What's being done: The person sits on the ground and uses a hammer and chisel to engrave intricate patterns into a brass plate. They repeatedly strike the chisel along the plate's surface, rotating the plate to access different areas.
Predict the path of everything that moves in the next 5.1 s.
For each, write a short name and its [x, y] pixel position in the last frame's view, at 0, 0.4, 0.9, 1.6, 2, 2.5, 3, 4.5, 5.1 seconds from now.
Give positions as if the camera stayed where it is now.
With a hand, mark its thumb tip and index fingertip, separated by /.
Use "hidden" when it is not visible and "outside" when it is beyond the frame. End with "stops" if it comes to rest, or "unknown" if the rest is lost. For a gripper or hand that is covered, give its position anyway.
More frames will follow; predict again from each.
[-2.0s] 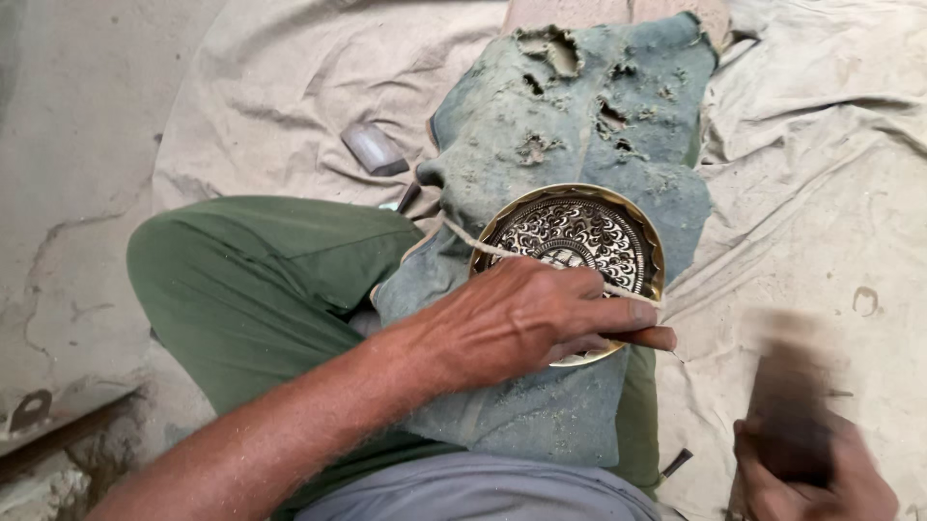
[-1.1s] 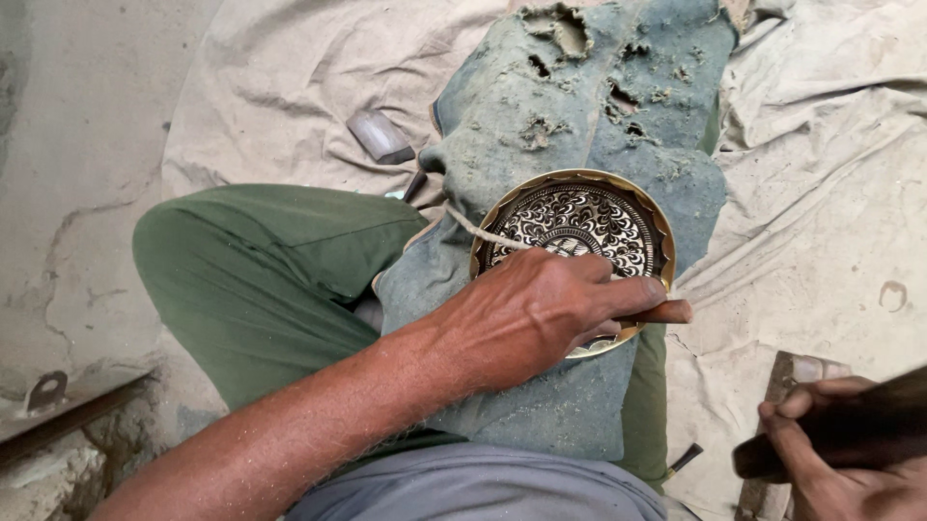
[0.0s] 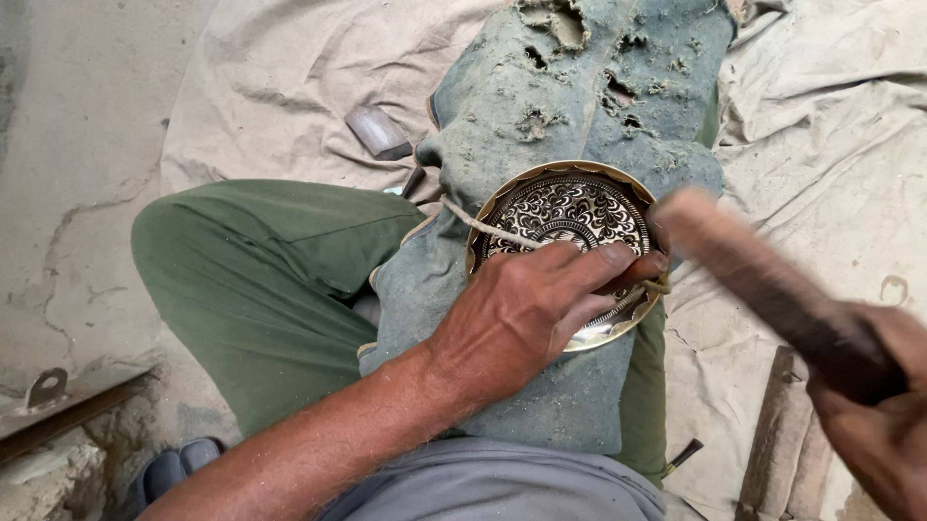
wooden stick hammer: [782, 297] [875, 373] [686, 343] hidden hidden hidden hidden [734, 208] [747, 165]
small brown chisel: [637, 271] [634, 265] [459, 240] [478, 213] [477, 214] [475, 222] [461, 200] [558, 249] [565, 247]
thin beige rope: [529, 242] [529, 242] [529, 242] [571, 262] [570, 268] [569, 275] [569, 258] [598, 269] [598, 269]
left hand: [613, 312]/[638, 250] [610, 309]/[631, 253] [477, 277]/[455, 207] [480, 253]/[491, 195] [479, 254]/[484, 194] [473, 266]/[476, 204] [475, 237]/[470, 174] [578, 277]/[561, 225] [580, 280]/[563, 225]
right hand: [818, 361]/[829, 333] [833, 340]/[838, 326] [659, 389]/[674, 361] [659, 301]/[700, 254] [676, 294]/[693, 258] [623, 313]/[669, 262] [632, 325]/[682, 282] [848, 260]/[855, 194] [847, 254]/[813, 209]

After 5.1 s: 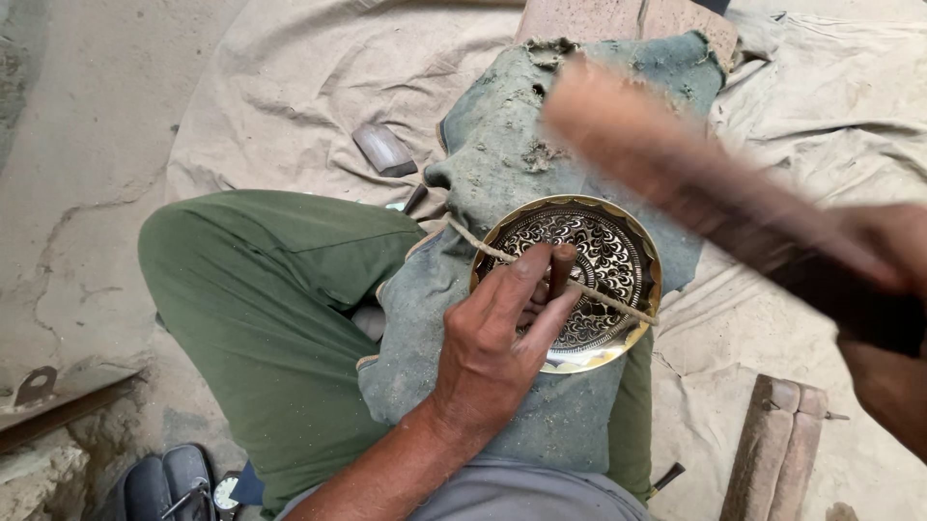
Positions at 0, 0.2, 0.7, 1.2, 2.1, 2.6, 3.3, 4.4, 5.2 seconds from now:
wooden stick hammer: [731, 203] [734, 187] [728, 233] [718, 275] [732, 278] [747, 251] [747, 260] [740, 222] [715, 288]
small brown chisel: [561, 271] [563, 269] [569, 271] [569, 275] [576, 276] [581, 274] [577, 271] [559, 270] [585, 276]
left hand: [574, 303]/[560, 250] [573, 301]/[558, 247] [575, 303]/[560, 248] [573, 306]/[559, 248] [576, 308]/[569, 251] [579, 306]/[572, 244] [574, 306]/[567, 242] [559, 301]/[560, 237] [580, 312]/[583, 253]
right hand: [821, 290]/[790, 247] [824, 294]/[807, 236] [828, 298]/[811, 239] [813, 308]/[812, 264] [823, 314]/[821, 284] [815, 318]/[816, 285] [826, 319]/[826, 277] [778, 348]/[778, 297] [799, 370]/[784, 320]

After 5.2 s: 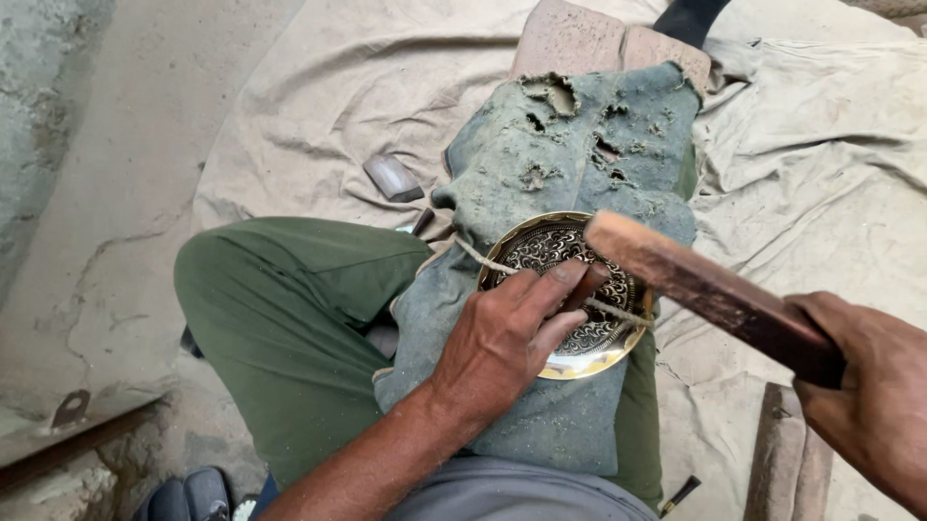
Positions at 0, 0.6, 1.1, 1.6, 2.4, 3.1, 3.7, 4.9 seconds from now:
wooden stick hammer: [714, 297] [813, 242] [742, 306] [734, 302] [799, 232] [806, 227] [786, 213] [765, 245]
small brown chisel: [585, 287] [593, 288] [598, 289] [599, 290] [603, 291] [607, 292] [570, 280] [593, 283]
left hand: [582, 321]/[582, 265] [584, 325]/[590, 264] [585, 326]/[591, 262] [585, 329]/[595, 267] [585, 329]/[601, 264] [588, 328]/[604, 267] [578, 310]/[569, 256] [587, 317]/[582, 257]
right hand: [802, 373]/[783, 325] [806, 374]/[781, 335] [798, 356]/[805, 326] [796, 366]/[794, 339] [754, 350]/[758, 307] [771, 345]/[784, 316] [838, 345]/[837, 319] [825, 340]/[845, 315]

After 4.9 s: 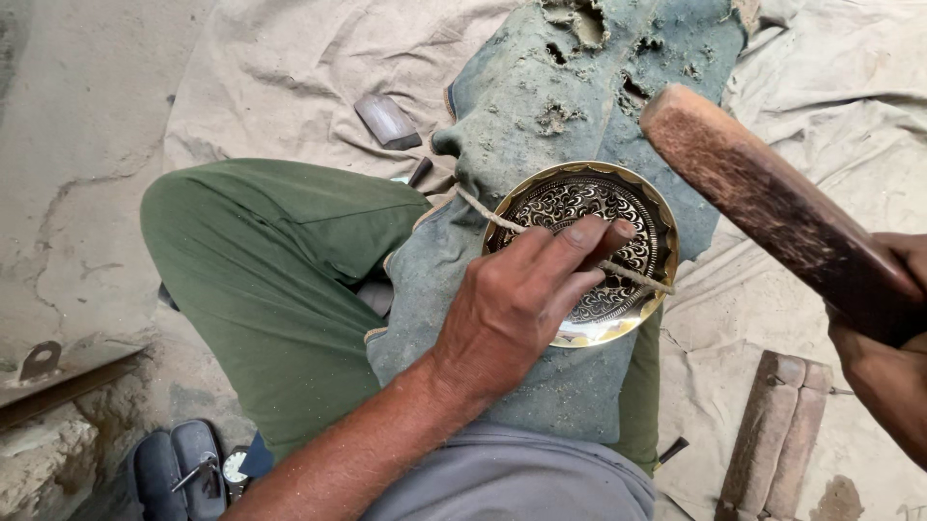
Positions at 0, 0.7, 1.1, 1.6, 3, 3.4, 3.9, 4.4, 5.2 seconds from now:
wooden stick hammer: [782, 210] [883, 340] [839, 285] hidden hidden hidden [660, 382] [669, 358] [890, 284]
small brown chisel: [607, 245] [611, 244] [509, 212] [464, 234] [484, 228] [456, 199] [506, 246] [589, 253] [612, 249]
thin beige rope: [610, 266] [610, 266] [610, 266] [610, 266] [581, 237] [574, 233] [541, 222] stops
left hand: [597, 281]/[597, 216] [597, 282]/[603, 218] [526, 250]/[507, 185] [493, 255]/[485, 198] [518, 239]/[489, 191] [480, 216]/[462, 179] [516, 282]/[519, 230] [583, 301]/[593, 231] [600, 291]/[611, 218]
right hand: [832, 311]/[857, 286] [818, 313]/[835, 287] [740, 354]/[756, 334] [671, 357]/[679, 346] [625, 293]/[677, 236] [628, 295]/[668, 244] [646, 369]/[659, 346] [662, 392]/[678, 381] [807, 359]/[819, 341]

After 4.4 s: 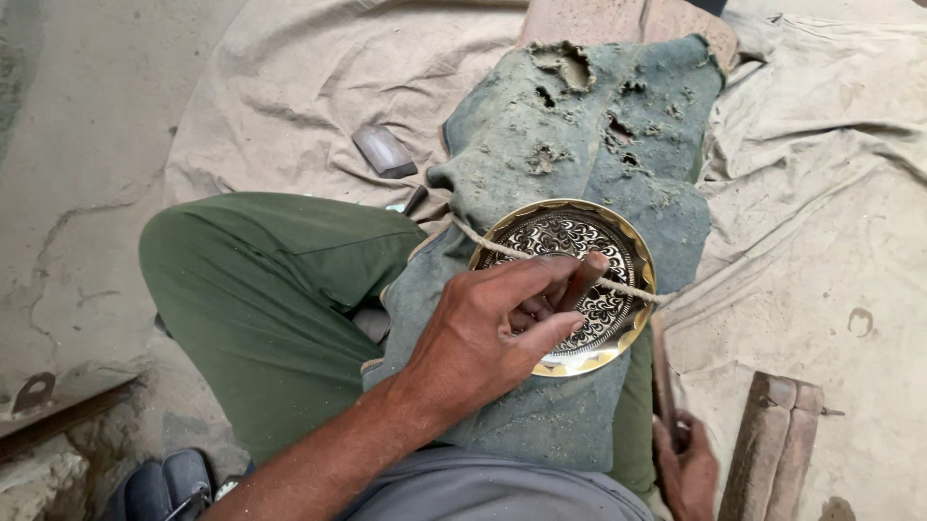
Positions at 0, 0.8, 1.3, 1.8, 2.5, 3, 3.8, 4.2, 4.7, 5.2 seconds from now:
wooden stick hammer: [663, 379] [874, 307] [753, 300] [794, 288] [860, 287] [861, 332] [775, 349] [762, 364] [745, 363] [761, 361]
small brown chisel: [581, 282] [602, 278] [610, 282] [614, 286] [625, 292] [631, 295] [634, 305] [638, 308] stops
left hand: [575, 329]/[584, 261] [592, 319]/[601, 249] [592, 322]/[603, 257] [595, 325]/[613, 262] [595, 330]/[624, 271] [596, 332]/[631, 272] [607, 340]/[653, 285] [608, 338]/[656, 288] stops
right hand: [657, 413]/[673, 402] [797, 381]/[808, 364] [811, 359]/[818, 327] [822, 370]/[811, 331] [793, 379]/[797, 342] [792, 401]/[800, 381] [771, 417]/[783, 378] [778, 424]/[788, 387] [749, 422]/[782, 390] [771, 426]/[788, 393]

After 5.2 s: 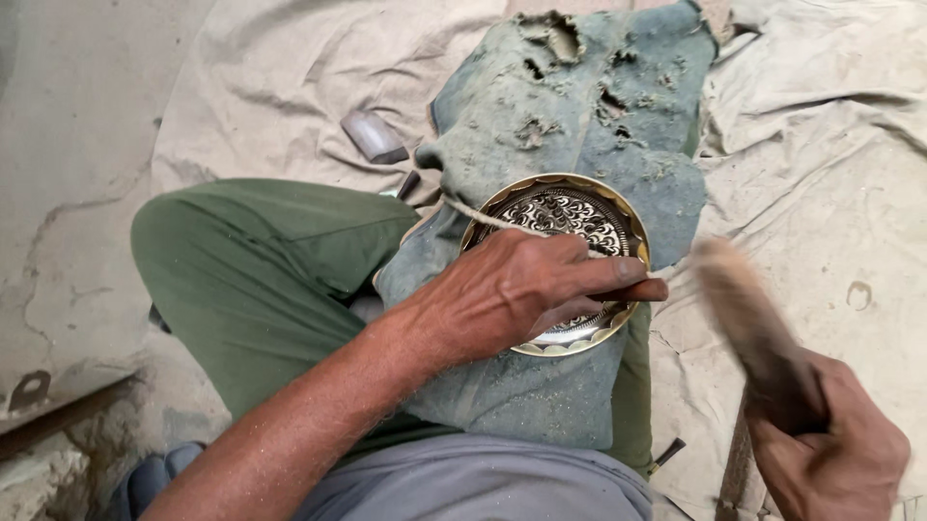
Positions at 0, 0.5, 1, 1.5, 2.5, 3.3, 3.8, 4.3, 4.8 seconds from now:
wooden stick hammer: [759, 336] [782, 342] [859, 397] [870, 363] [659, 388] hidden hidden hidden hidden
small brown chisel: [633, 291] [633, 292] [634, 286] [621, 264] [447, 221] [464, 273] [456, 275] [454, 283] [463, 319]
thin beige rope: [532, 232] [532, 232] [532, 232] [532, 232] [532, 232] [554, 269] [538, 302] [530, 309] [514, 326]
left hand: [604, 315]/[650, 269] [610, 311]/[651, 269] [605, 314]/[643, 267] [593, 297]/[617, 238] [460, 243]/[458, 202] [500, 260]/[473, 176] [510, 264]/[475, 203] [492, 277]/[478, 208] [481, 307]/[476, 270]
right hand: [770, 400]/[786, 366] [770, 390]/[790, 361] [761, 402]/[794, 386] [794, 358]/[823, 323] [642, 415]/[655, 392] [648, 230]/[652, 207] [634, 299]/[647, 280] [638, 296]/[644, 305] [661, 261]/[663, 250]

